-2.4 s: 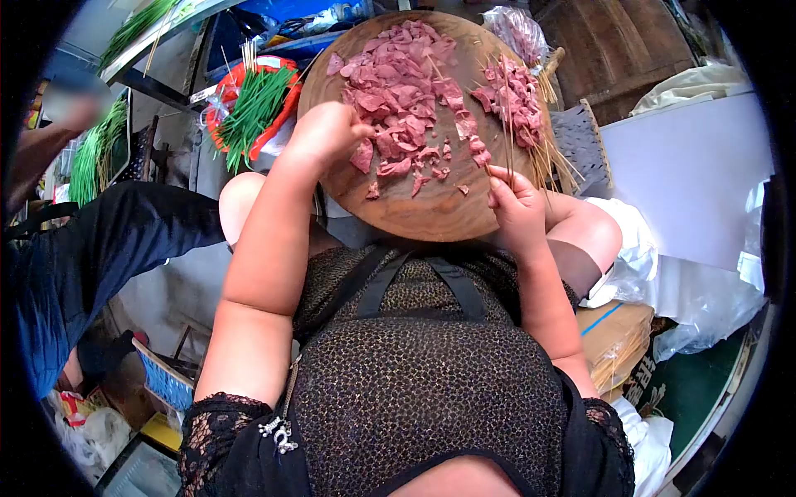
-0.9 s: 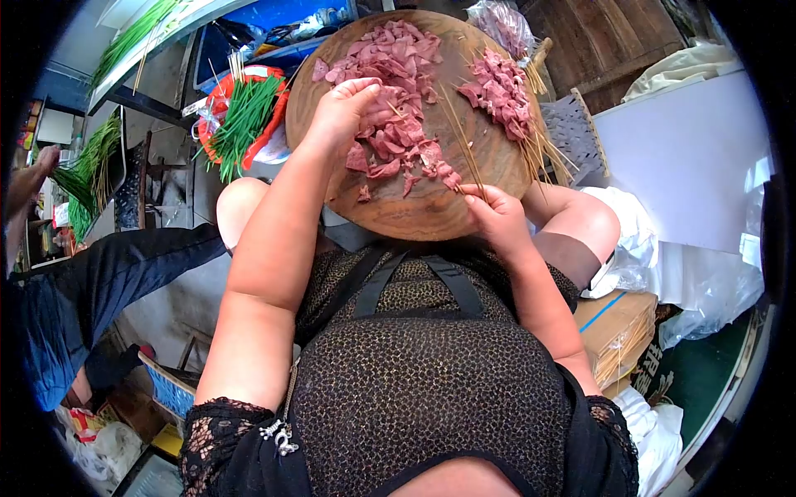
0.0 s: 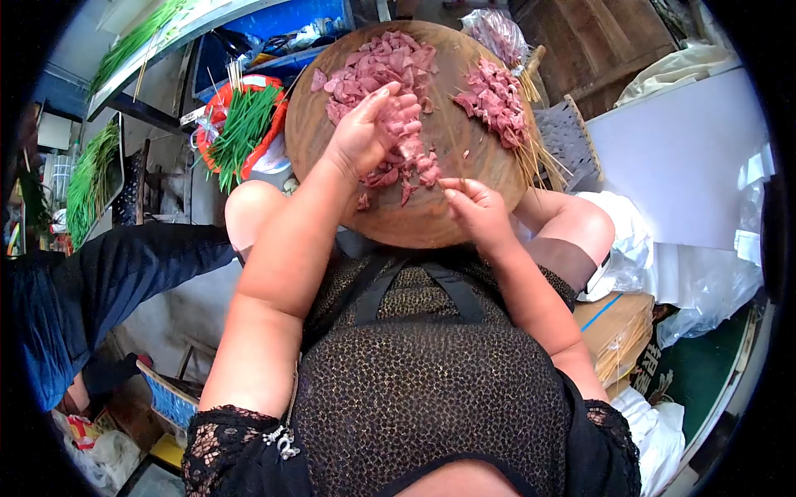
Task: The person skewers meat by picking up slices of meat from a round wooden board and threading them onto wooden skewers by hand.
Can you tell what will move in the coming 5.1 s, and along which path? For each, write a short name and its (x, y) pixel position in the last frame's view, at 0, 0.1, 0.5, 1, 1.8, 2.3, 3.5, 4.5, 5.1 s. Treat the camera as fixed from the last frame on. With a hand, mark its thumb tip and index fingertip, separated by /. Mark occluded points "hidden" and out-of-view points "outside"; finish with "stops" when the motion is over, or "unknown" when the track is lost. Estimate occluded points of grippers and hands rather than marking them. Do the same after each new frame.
wooden skewer: (413, 155) (407, 157) (404, 154) (502, 111) (506, 124) hidden hidden hidden hidden
wooden skewer: (436, 139) (433, 137) (425, 130) (518, 117) (488, 157) (447, 148) (412, 144) (442, 131) (426, 148)
wooden skewer: (442, 139) (440, 137) (431, 130) (523, 118) hidden hidden (427, 139) (477, 144) (464, 155)
raw meat slice: (396, 122) (391, 121) (384, 124) (480, 67) hidden hidden hidden hidden hidden
raw meat slice: hidden hidden hidden hidden (377, 114) (372, 105) (381, 112) (448, 140) (434, 157)
raw meat slice: hidden hidden hidden hidden hidden hidden hidden (350, 146) (354, 111)
left hand: (385, 93)/(399, 90) (382, 91)/(396, 85) (374, 89)/(389, 87) (349, 64)/(357, 57) (375, 114)/(377, 106) (365, 95)/(376, 93) (374, 101)/(392, 101) (359, 144)/(353, 147) (366, 117)/(363, 101)
right hand: (450, 193)/(441, 185) (437, 192)/(428, 183) (426, 186)/(418, 178) (506, 150)/(505, 134) (478, 184)/(472, 197) (451, 193)/(446, 174) (437, 190)/(431, 176) (470, 176)/(460, 169) (462, 193)/(452, 184)

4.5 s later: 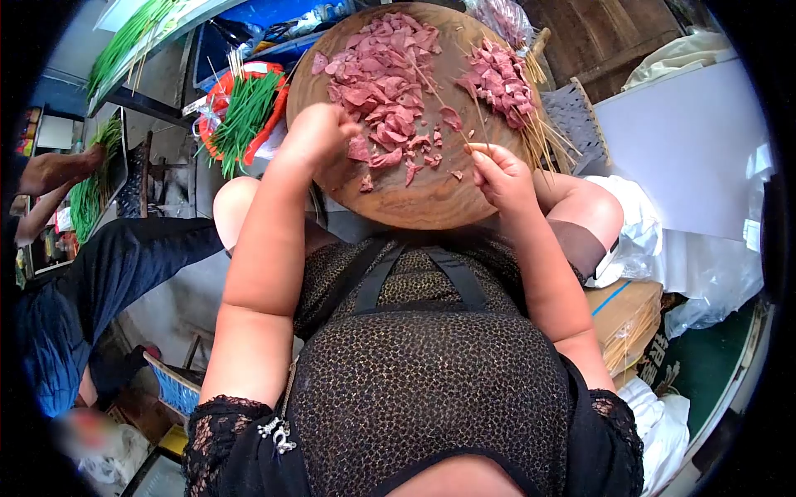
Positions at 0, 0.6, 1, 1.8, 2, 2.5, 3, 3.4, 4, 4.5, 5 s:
wooden skewer: (445, 109) (429, 127) (414, 128) (421, 132) (422, 127) (427, 132) (420, 121) (441, 116) (432, 130) (427, 133) (424, 126)
wooden skewer: (481, 122) (468, 133) (452, 129) (453, 126) (458, 126) (459, 127) (468, 132) (478, 125) (469, 133) (459, 131) (455, 120)
raw meat slice: (451, 118) (438, 136) (428, 145) (430, 142) (432, 138) (435, 141) (428, 127) (444, 121) (439, 137) (434, 142) (431, 132)
raw meat slice: (352, 127) (355, 91) (364, 89) (387, 90) (388, 89) (394, 98) (409, 103) (430, 98) (424, 120) (420, 126) hidden
raw meat slice: hidden hidden hidden hidden hidden hidden hidden (399, 133) (388, 94) (386, 86) (399, 95)
left hand: (361, 124)/(355, 128) (367, 96)/(364, 80) (362, 77)/(368, 76) (384, 81)/(394, 84) (375, 75)/(393, 75) (382, 80)/(401, 82) (401, 88)/(415, 94) (392, 141)/(394, 131) (383, 91)/(390, 82) (373, 73)/(385, 71) (386, 78)/(401, 78)
right hand: (475, 154)/(465, 148) (467, 172)/(456, 163) (459, 176)/(449, 167) (459, 176)/(451, 165) (460, 172)/(452, 161) (465, 175)/(457, 163) (453, 157)/(444, 146) (470, 157)/(461, 147) (465, 170)/(457, 161) (461, 173)/(454, 164) (458, 164)/(449, 154)

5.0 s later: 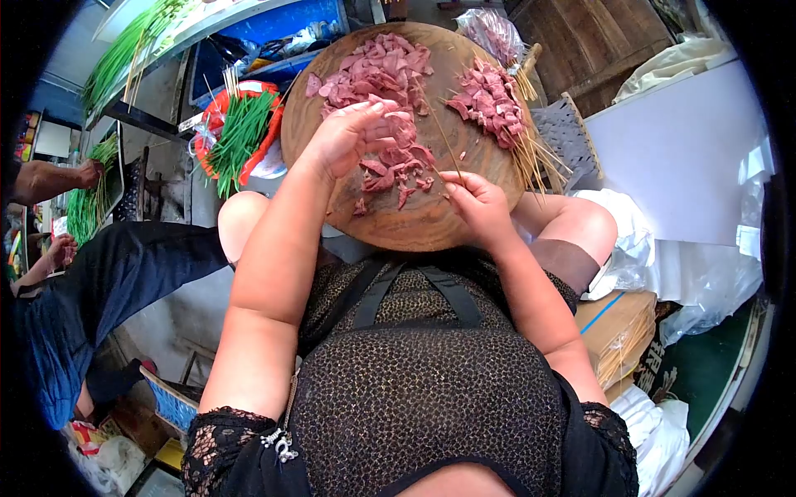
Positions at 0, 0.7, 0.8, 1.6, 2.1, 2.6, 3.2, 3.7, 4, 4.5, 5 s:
wooden skewer: (415, 150) (379, 168) (377, 166) (435, 136) (407, 157) (406, 159) (407, 160) (408, 160) (412, 162) (411, 157) (418, 158)
wooden skewer: (446, 144) (400, 143) (397, 144) (474, 158) (447, 160) (444, 159) (444, 161) (446, 161) (447, 159) (442, 158) (453, 157)
raw meat slice: (423, 157) (385, 177) (383, 176) (448, 158) (424, 180) (423, 182) (427, 185) (429, 184) (434, 185) (427, 177) (437, 176)
raw meat slice: hidden hidden hidden (437, 140) (411, 166) (410, 167) (413, 170) (414, 169) (420, 170) (416, 164) (421, 163)
raw meat slice: (391, 121) (361, 137) (360, 139) (429, 120) (396, 148) (395, 148) (397, 151) (400, 151) (404, 154) stops
raw meat slice: hidden hidden hidden (375, 166) (348, 104) (353, 103) (354, 103) (356, 103) (361, 110) (375, 111) (382, 113)
left hand: (378, 104)/(393, 103) (347, 102)/(350, 99) (348, 101)/(351, 100) (363, 172)/(366, 165) (347, 93)/(353, 95) (345, 93)/(351, 90) (347, 94)/(351, 90) (349, 94)/(352, 88) (357, 97)/(360, 93) (364, 101)/(371, 97) (363, 100)/(378, 98)
right hand: (449, 188)/(440, 178) (402, 190)/(393, 181) (398, 189)/(389, 180) (463, 187)/(453, 180) (446, 209)/(437, 201) (447, 208)/(436, 201) (453, 211)/(442, 203) (453, 211)/(443, 203) (457, 210)/(448, 201) (447, 203)/(442, 191) (458, 202)/(449, 192)

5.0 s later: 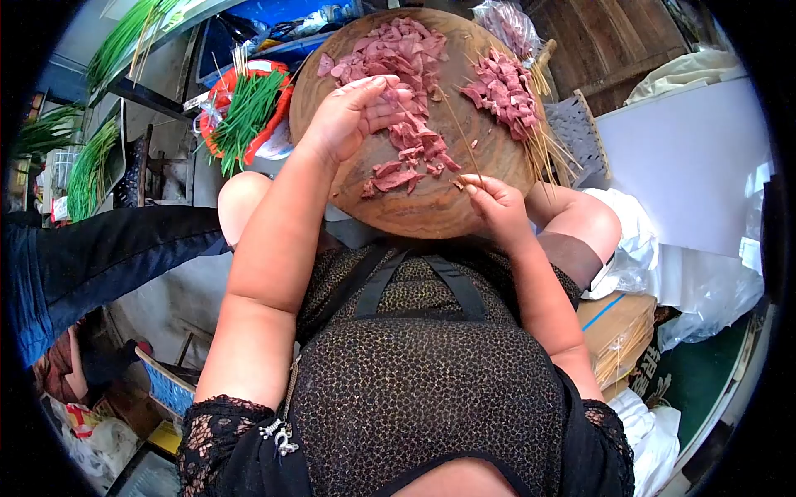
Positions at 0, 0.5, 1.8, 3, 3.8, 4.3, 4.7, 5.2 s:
wooden skewer: (429, 144) (424, 135) (484, 137) (485, 126) stops
wooden skewer: (466, 144) (461, 142) (501, 157) (432, 145) (486, 105) (459, 112) (453, 120) (460, 116)
raw meat slice: (449, 163) (437, 150) (492, 143) (492, 140) hidden hidden hidden hidden
raw meat slice: (434, 148) (427, 137) (482, 126) (482, 124) hidden hidden hidden hidden
raw meat slice: (420, 134) hidden (474, 112) (474, 110) hidden hidden hidden hidden
raw meat slice: (397, 96) (401, 98) (464, 98) (463, 96) hidden hidden hidden hidden
raw meat slice: hidden hidden (401, 134) (388, 94) (480, 95) (459, 112) (453, 120) (459, 116)
raw meat slice: hidden hidden hidden hidden (390, 101) (397, 78) (391, 74) (408, 73)
left hand: (378, 80)/(394, 80) (386, 79)/(404, 80) (402, 118)/(400, 117) (381, 84)/(395, 82) (392, 98)/(391, 95) (397, 73)/(393, 72) (385, 66)/(384, 61) (406, 65)/(403, 61)
right hand: (469, 190)/(460, 180) (452, 173)/(441, 169) (490, 172)/(487, 174) (457, 175)/(450, 164) (510, 131)/(499, 122) (486, 137)/(476, 130) (482, 143)/(471, 135) (489, 142)/(480, 131)

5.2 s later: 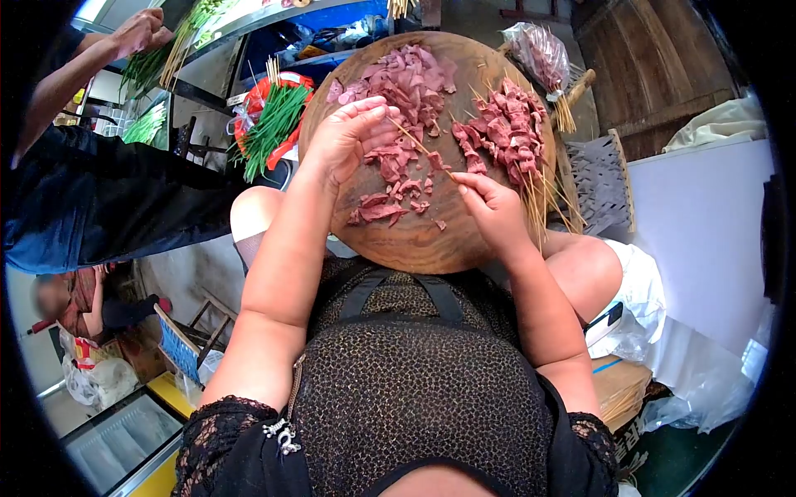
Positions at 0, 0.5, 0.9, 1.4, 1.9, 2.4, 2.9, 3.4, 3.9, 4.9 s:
wooden skewer: (437, 160) (438, 160) (439, 163) (439, 166) (450, 147) (426, 175) (428, 171) (432, 170) (428, 174) (458, 146)
raw meat slice: (435, 160) (437, 159) (438, 163) (437, 163) (452, 149) (426, 175) (428, 171) (431, 169) (409, 153) (459, 146)
raw meat slice: (384, 116) (393, 115) (389, 120) (414, 139) (436, 128) (411, 159) (413, 155) (415, 153) (401, 143) (448, 128)
raw meat slice: hidden hidden hidden hidden (390, 161) (369, 130) (374, 127) (390, 132) (391, 122) (436, 110)
left hand: (379, 109)/(383, 102) (374, 110)/(391, 102) (372, 109)/(391, 103) (400, 121)/(417, 121) (379, 173)/(390, 162) (364, 130)/(372, 117) (365, 117)/(380, 116) (384, 124)/(402, 123) (376, 102)/(392, 95) (400, 164)/(406, 152)
right hand: (463, 191)/(457, 178) (462, 190)/(455, 179) (466, 191)/(458, 179) (461, 193)/(453, 181) (473, 183)/(466, 171) (454, 201)/(445, 191) (453, 198)/(446, 189) (457, 198)/(449, 188) (451, 197)/(441, 188) (476, 181)/(467, 172)

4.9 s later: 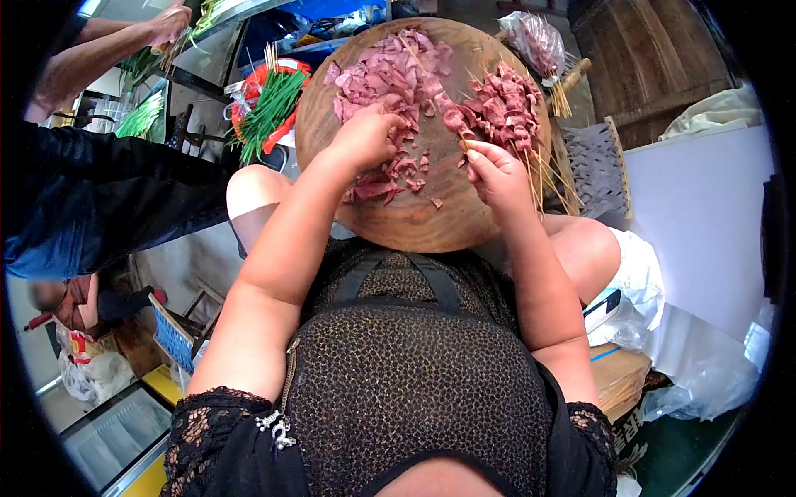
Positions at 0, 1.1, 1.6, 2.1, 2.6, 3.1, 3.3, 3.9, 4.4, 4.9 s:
wooden skewer: (454, 121) (424, 150) (429, 144) (429, 143) (429, 143) (435, 135) (445, 127) (427, 148) (427, 153) (427, 156)
raw meat slice: (455, 121) (427, 151) (432, 147) (432, 145) (432, 145) (437, 136) (448, 129) (431, 150) (429, 155) (430, 158)
raw meat slice: (444, 103) (413, 138) (419, 135) (420, 132) (420, 132) (426, 123) (436, 116) (418, 139) (418, 144) (417, 146)
raw meat slice: (432, 86) (398, 126) (404, 121) (406, 117) (406, 117) (413, 109) (424, 99) (404, 127) (402, 131) (402, 134)
raw meat slice: (400, 127) (354, 91) (358, 85) (365, 81) (368, 86) (399, 97) (412, 86) (389, 115) (389, 122) (389, 124)
raw meat slice: hidden hidden hidden hidden hidden hidden (385, 138) (347, 100) (349, 102) (348, 106)
left hand: (396, 141)/(402, 130) (339, 81)/(348, 82) (351, 82)/(364, 81) (353, 74)/(368, 73) (355, 75)/(371, 75) (385, 99)/(391, 91) (380, 140)/(387, 130) (334, 100)/(347, 93) (350, 103)/(354, 97) (334, 93)/(346, 92)
right hand: (472, 155)/(463, 146) (452, 176)/(445, 170) (459, 174)/(451, 164) (457, 173)/(449, 165) (457, 174)/(449, 166) (461, 166)/(453, 157) (469, 161)/(461, 152) (458, 177)/(449, 170) stops

